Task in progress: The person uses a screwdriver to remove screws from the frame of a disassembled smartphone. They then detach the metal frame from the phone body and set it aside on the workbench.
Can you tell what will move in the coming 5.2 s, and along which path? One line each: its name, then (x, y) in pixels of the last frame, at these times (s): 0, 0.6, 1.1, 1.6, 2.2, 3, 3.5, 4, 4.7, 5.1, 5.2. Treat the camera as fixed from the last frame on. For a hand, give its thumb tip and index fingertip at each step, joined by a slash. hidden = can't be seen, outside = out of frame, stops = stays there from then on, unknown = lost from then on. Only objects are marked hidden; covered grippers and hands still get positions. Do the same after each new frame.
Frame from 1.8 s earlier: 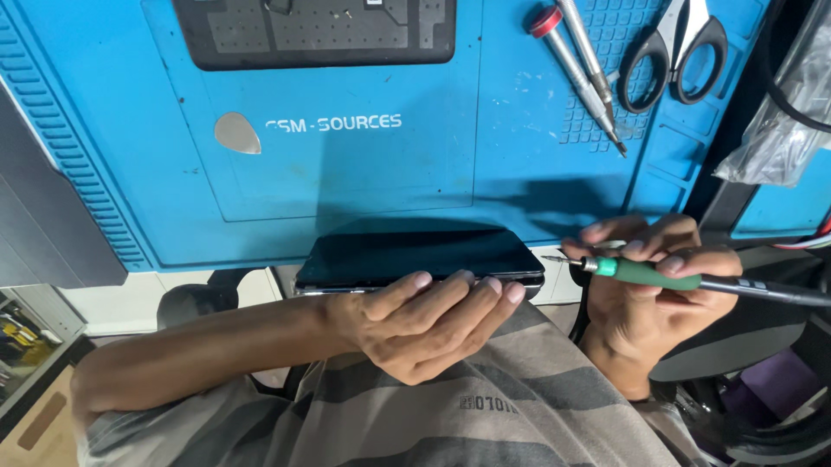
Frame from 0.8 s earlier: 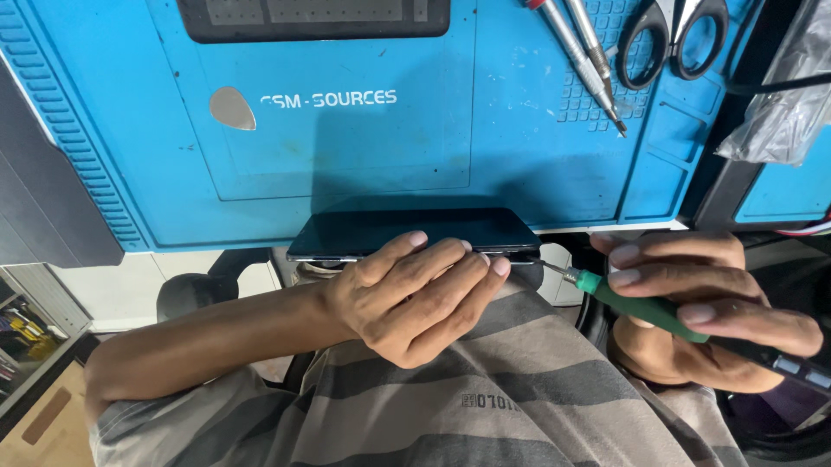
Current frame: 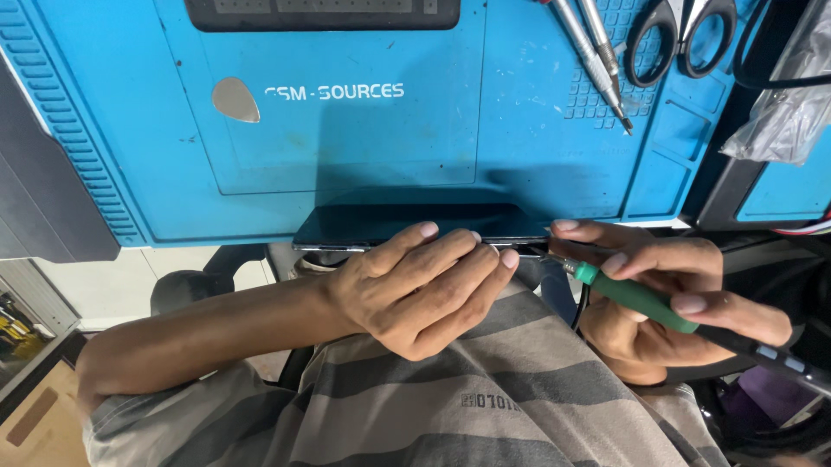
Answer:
green-handled soldering iron: (656, 309) (635, 319) (629, 322) (624, 320) (623, 319) (648, 306) (638, 308) (632, 308) stops
left hand: (487, 287)/(513, 260) (488, 285)/(511, 265) (491, 280)/(512, 264) (498, 268)/(507, 258) (501, 267)/(504, 256) stops
right hand: (667, 323)/(683, 305) (574, 297)/(664, 300) (578, 299)/(638, 300) (582, 306)/(659, 307) (575, 292)/(659, 305) (708, 312)/(643, 289) (675, 326)/(665, 308) (673, 306)/(639, 300) (650, 324)/(661, 302) (591, 303)/(658, 300) (619, 316)/(664, 301)

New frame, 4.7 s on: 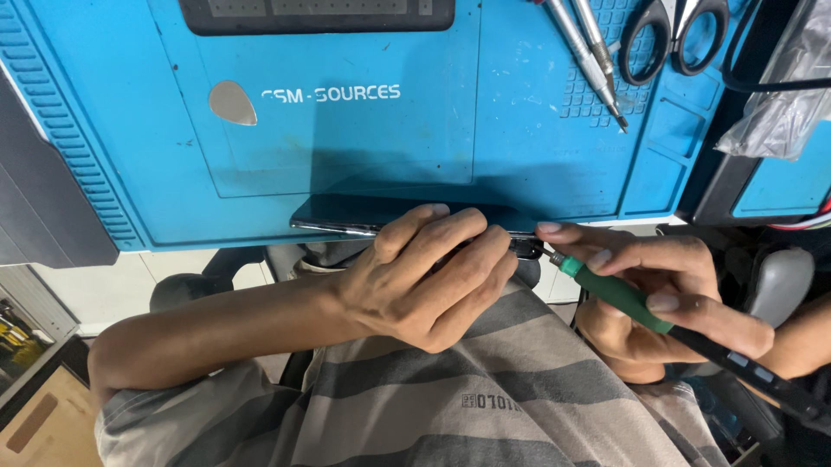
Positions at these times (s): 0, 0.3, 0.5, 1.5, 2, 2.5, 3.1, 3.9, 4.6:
left hand: (502, 261)/(505, 253) (502, 261)/(505, 251) (501, 260)/(505, 251) (500, 260)/(503, 251) (499, 257)/(498, 252) (495, 256)/(491, 250) (506, 273)/(493, 249) (496, 249)/(519, 238) (495, 264)/(512, 245)
right hand: (652, 321)/(663, 299) (594, 301)/(660, 297) (622, 314)/(665, 298) (606, 312)/(652, 293) (583, 301)/(661, 295) (586, 284)/(661, 289) (581, 284)/(660, 284) (590, 279)/(664, 279) (597, 292)/(666, 286)

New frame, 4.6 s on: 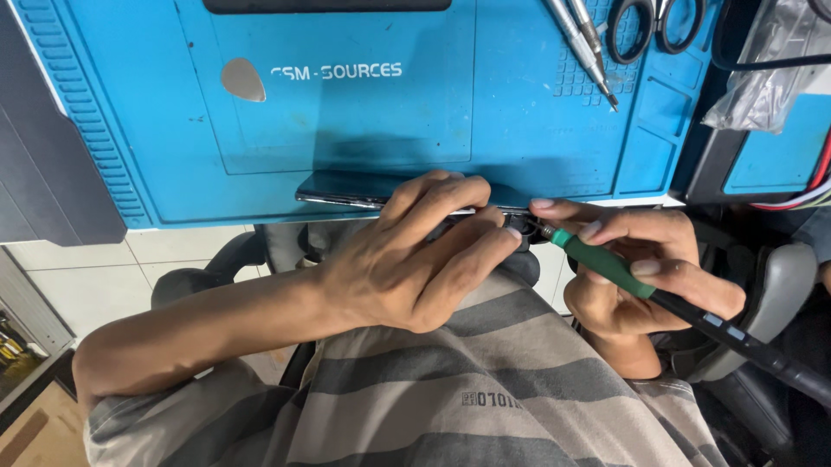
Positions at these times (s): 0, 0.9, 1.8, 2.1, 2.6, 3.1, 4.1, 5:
green-handled soldering iron: (619, 272) (613, 268) (614, 269) (615, 270) (613, 267) (622, 260) (783, 188) (738, 171)
disassembled smartphone body: (415, 200) (412, 197) (414, 197) (415, 197) (413, 196) (414, 197) (422, 150) (427, 153)
left hand: (492, 244)/(508, 221) (489, 230)/(506, 213) (488, 229)/(502, 220) (489, 237)/(501, 221) (492, 233)/(500, 220) (494, 234)/(502, 219) (504, 164)/(516, 101) (503, 225)/(503, 123)
right hand: (590, 267)/(655, 257) (585, 258)/(651, 254) (590, 259)/(653, 251) (589, 260)/(659, 254) (591, 258)/(656, 256) (612, 248)/(657, 244) (775, 198)/(808, 180) (713, 175)/(760, 168)

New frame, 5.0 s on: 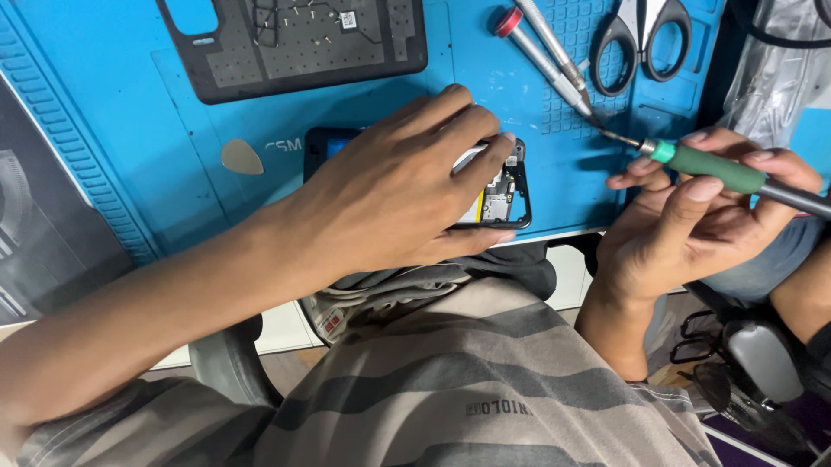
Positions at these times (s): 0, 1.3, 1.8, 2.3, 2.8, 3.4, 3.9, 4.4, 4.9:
green-handled soldering iron: (727, 173) (723, 185) (676, 212) (675, 185) (691, 160) (613, 136) (608, 137) (605, 137) (596, 137)
left hand: (501, 244)/(492, 144) (500, 246)/(500, 138) (498, 249)/(492, 140) (508, 245)/(471, 171) (515, 242)/(466, 170) (511, 235)/(481, 136) (508, 233)/(481, 137) (506, 234)/(486, 124) (500, 229)/(487, 136)
right hand: (703, 179)/(749, 167) (696, 192)/(751, 173) (648, 221)/(681, 192) (653, 196)/(677, 173) (661, 168)/(678, 150) (580, 146)/(613, 123) (576, 138)/(610, 126) (574, 139)/(607, 125) (567, 137)/(595, 120)

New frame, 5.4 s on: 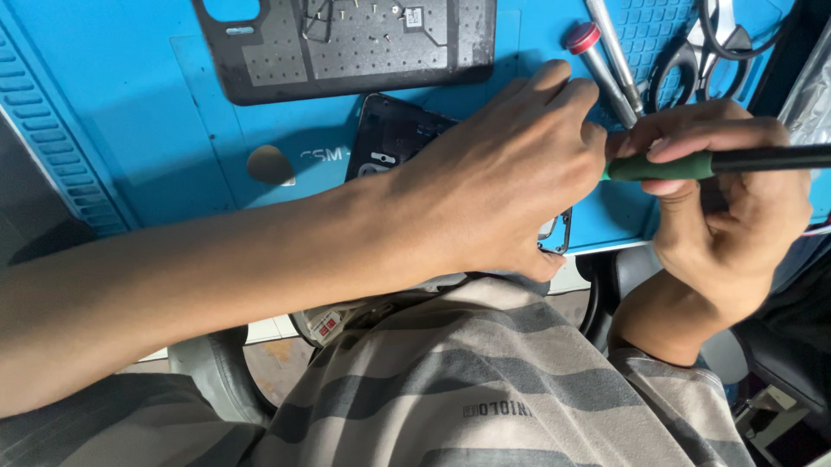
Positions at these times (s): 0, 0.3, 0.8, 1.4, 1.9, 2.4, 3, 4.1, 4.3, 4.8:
green-handled soldering iron: (678, 166) (677, 162) (670, 161) (648, 172) (650, 168) (665, 167) (674, 163) (673, 176) (671, 186) outside
black inner phone frame: (465, 178) (465, 177) (468, 179) (462, 179) (475, 224) (481, 230) (469, 219) (462, 183) stops
left hand: (546, 247)/(537, 164) (540, 244)/(541, 161) (546, 251)/(635, 79) (498, 143)/(548, 113) (511, 174)/(499, 163) (539, 171)/(533, 170) (561, 150)/(559, 140) (543, 164)/(540, 157) (519, 160)/(530, 136) (520, 253)/(553, 141)
right hand: (647, 156)/(667, 145) (652, 153)/(669, 140) (635, 150)/(659, 137) (615, 152)/(648, 139) (607, 154)/(640, 150) (626, 163)/(660, 150) (633, 168)/(668, 149) (631, 158)/(673, 153) (644, 178)/(677, 173) (793, 226)/(825, 214)

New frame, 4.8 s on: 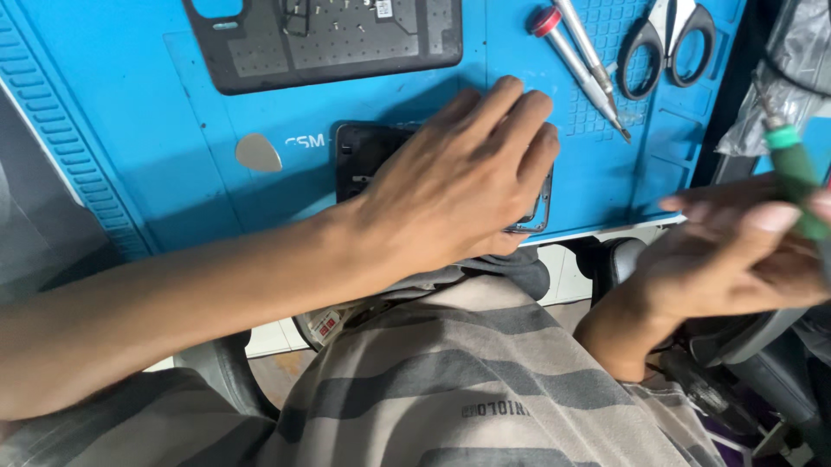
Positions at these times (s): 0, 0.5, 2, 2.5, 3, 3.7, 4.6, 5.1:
green-handled soldering iron: (800, 188) (661, 178) (675, 96) (649, 90) (653, 82) (658, 82) (654, 83) (649, 72)
left hand: (504, 243)/(528, 131) (510, 247)/(540, 128) (510, 215)/(518, 152) (502, 180)/(519, 142) (508, 173)/(521, 144) (495, 171)/(521, 128) (488, 168)/(519, 124) (480, 170)/(514, 130)
right hand: (759, 204)/(790, 191) (547, 219)/(652, 183) (543, 175)/(667, 94) (547, 170)/(639, 84) (541, 163)/(642, 69) (551, 167)/(640, 73) (564, 171)/(636, 70) (555, 172)/(629, 65)

